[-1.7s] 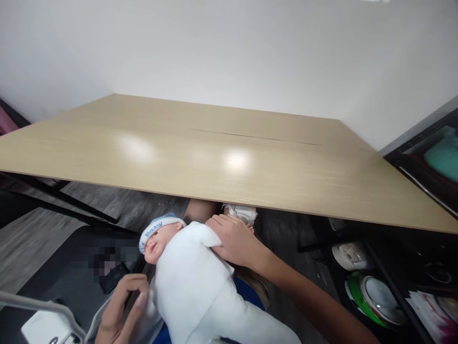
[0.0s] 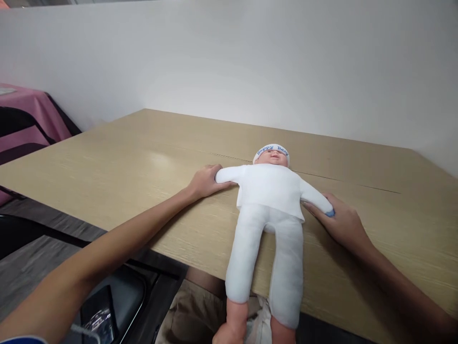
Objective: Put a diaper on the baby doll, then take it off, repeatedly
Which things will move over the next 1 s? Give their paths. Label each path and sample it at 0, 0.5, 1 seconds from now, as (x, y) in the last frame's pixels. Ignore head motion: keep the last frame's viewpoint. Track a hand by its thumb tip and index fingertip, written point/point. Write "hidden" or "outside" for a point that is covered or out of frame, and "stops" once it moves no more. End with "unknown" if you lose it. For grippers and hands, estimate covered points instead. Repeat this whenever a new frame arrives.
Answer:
baby doll in white clothes: (269, 205) (273, 177) (273, 175)
left hand: (236, 183)/(222, 176) (244, 160)/(232, 156) (244, 160)/(236, 152)
right hand: (307, 201)/(311, 200) (300, 174)/(306, 175) (300, 173)/(307, 174)

